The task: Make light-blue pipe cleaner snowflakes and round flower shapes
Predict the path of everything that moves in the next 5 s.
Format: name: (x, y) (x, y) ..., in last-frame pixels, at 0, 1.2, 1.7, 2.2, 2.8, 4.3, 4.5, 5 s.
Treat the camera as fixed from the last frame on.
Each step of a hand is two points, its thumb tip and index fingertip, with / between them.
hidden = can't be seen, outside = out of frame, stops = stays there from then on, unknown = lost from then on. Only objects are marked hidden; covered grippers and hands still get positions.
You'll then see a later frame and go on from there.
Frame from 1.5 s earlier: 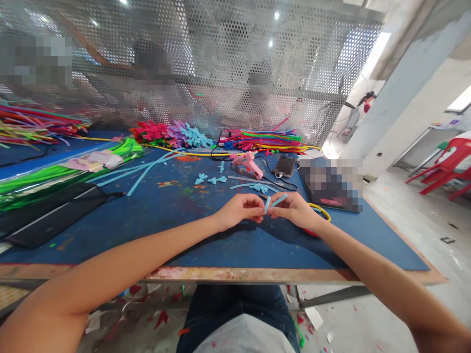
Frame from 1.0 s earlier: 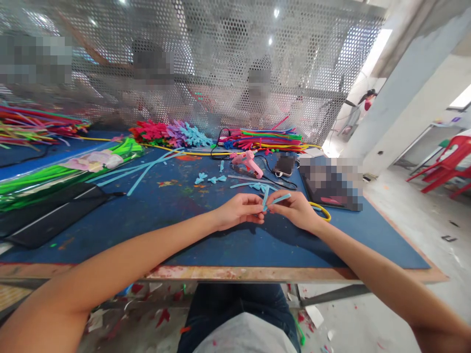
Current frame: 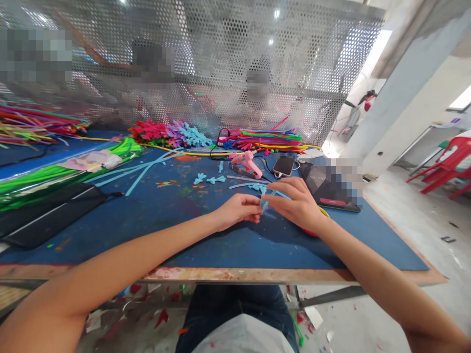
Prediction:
left hand: (265, 211)/(264, 211) (262, 202)/(256, 201) (261, 202)/(255, 200) (256, 202)/(257, 201) (257, 202)/(258, 203) (266, 204)/(264, 200) (265, 210)/(266, 201) (262, 206)/(264, 206)
right hand: (274, 205)/(265, 199) (264, 205)/(258, 200) (262, 203)/(262, 201) (262, 204)/(262, 204) (261, 207)/(263, 210) (265, 200)/(271, 213) (267, 196)/(272, 209) (265, 198)/(270, 213)

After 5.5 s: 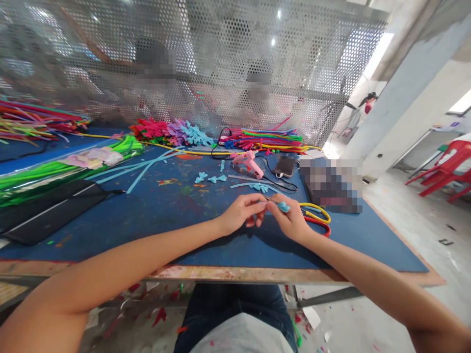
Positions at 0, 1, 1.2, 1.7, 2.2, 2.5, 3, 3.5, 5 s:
short folded light-blue pipe cleaner: (278, 205) (264, 207) (263, 209) (269, 211) (263, 209) (261, 211) (260, 227) (265, 202) (266, 217)
left hand: (267, 205)/(267, 211) (256, 213)/(260, 212) (261, 212)/(257, 216) (254, 210)/(258, 210) (255, 212)/(260, 210) (263, 213)/(254, 216) (263, 230)/(257, 233) (261, 202)/(261, 204) (255, 216)/(263, 215)
right hand: (269, 205)/(271, 214) (265, 209)/(268, 216) (268, 213)/(264, 217) (274, 190)/(264, 210) (265, 211)/(265, 215) (271, 215)/(262, 214) (272, 236)/(258, 235) (268, 204)/(262, 205) (265, 209)/(263, 220)

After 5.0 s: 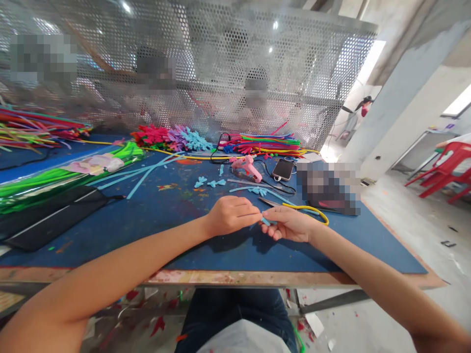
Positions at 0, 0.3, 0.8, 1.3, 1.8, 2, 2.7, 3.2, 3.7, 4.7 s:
short folded light-blue pipe cleaner: (265, 221) (263, 210) (260, 215) (244, 191) (210, 178) (213, 178) (202, 180) stops
long light-blue pipe cleaner: (255, 187) (255, 187) (255, 187) (255, 187) (255, 187) (255, 187) (259, 179) (274, 172) (280, 183) (275, 172)
left hand: (254, 219)/(262, 219) (259, 213)/(262, 212) (262, 216)/(257, 218) (249, 195)/(247, 195) (212, 174)/(215, 175) (215, 177)/(220, 176) (242, 186)/(240, 187) (257, 201)/(256, 197) (272, 219)/(268, 221) (269, 218)/(269, 220)
right hand: (264, 213)/(262, 224) (264, 214)/(264, 216) (269, 221)/(262, 221) (274, 207)/(269, 195) (273, 203)/(270, 198) (273, 204)/(270, 200) (279, 194)/(279, 192) (281, 190)/(283, 182) (281, 190)/(282, 188) (274, 197)/(275, 204)

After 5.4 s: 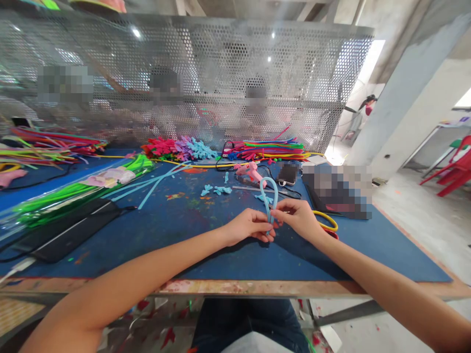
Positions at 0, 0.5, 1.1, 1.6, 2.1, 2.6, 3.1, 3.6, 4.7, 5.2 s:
long light-blue pipe cleaner: (267, 179) (289, 182) (287, 201) (284, 208) (284, 206) (282, 207) (284, 205) (284, 205) (285, 207) (283, 201)
left hand: (276, 227)/(276, 231) (274, 229)/(278, 233) (275, 232)/(278, 236) (275, 234)/(278, 238) (274, 229)/(279, 230) (273, 223)/(277, 227) (273, 221)/(276, 226) (272, 221)/(275, 226) (274, 223)/(276, 229) (272, 218)/(275, 221)
right hand: (273, 211)/(274, 214) (297, 192)/(283, 183) (297, 189)/(284, 185) (294, 188)/(288, 187) (295, 187)/(289, 181) (296, 188)/(290, 180) (299, 184)/(290, 181) (296, 185)/(290, 183) (297, 184)/(290, 184) (282, 198)/(279, 195)

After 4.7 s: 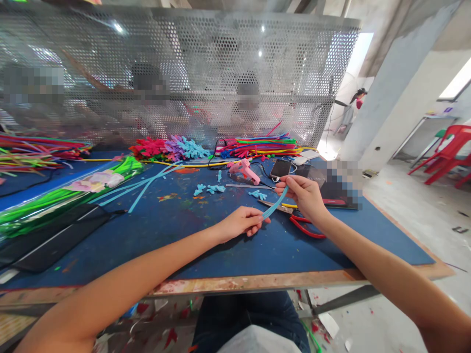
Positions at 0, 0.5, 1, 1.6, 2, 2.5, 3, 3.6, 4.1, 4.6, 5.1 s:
long light-blue pipe cleaner: (277, 203) (275, 197) (278, 197) (281, 192) (282, 195) (278, 190) (280, 190) (279, 194) (278, 194) stops
left hand: (267, 219)/(270, 224) (265, 214)/(268, 217) (264, 211)/(263, 221) (255, 199)/(260, 208) (262, 209)/(263, 217) (262, 208)/(262, 215) (260, 208)/(261, 215) (262, 210)/(263, 218) (258, 203)/(262, 209) (265, 223)/(267, 215) (266, 230)/(268, 223)
right hand: (288, 180)/(281, 180) (274, 194)/(271, 191) (267, 205)/(265, 208) (273, 194)/(272, 199) (269, 201)/(268, 202) (284, 181)/(281, 187) (308, 167)/(303, 172) (268, 202)/(270, 211) (271, 197)/(272, 209) (271, 199)/(272, 207) (269, 205)/(270, 212)

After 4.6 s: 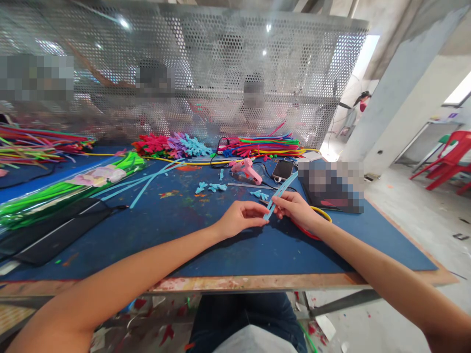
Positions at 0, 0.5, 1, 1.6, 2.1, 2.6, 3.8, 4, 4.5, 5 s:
long light-blue pipe cleaner: (280, 193) (278, 194) (277, 194) (277, 195) (278, 197) (277, 196) (277, 199) (278, 202) stops
left hand: (267, 224)/(269, 215) (268, 230)/(270, 224) (269, 230)/(275, 225) (269, 237)/(273, 234) (270, 224)/(268, 219) (266, 216)/(254, 228) (263, 219)/(251, 232) (265, 224)/(252, 237) stops
right hand: (274, 199)/(274, 208) (272, 205)/(272, 213) (271, 206)/(269, 211) (270, 210)/(269, 216) (273, 202)/(275, 213) (282, 185)/(282, 194) (298, 188)/(287, 185) (297, 188)/(286, 187) (285, 192)/(276, 193) (285, 194)/(280, 193)

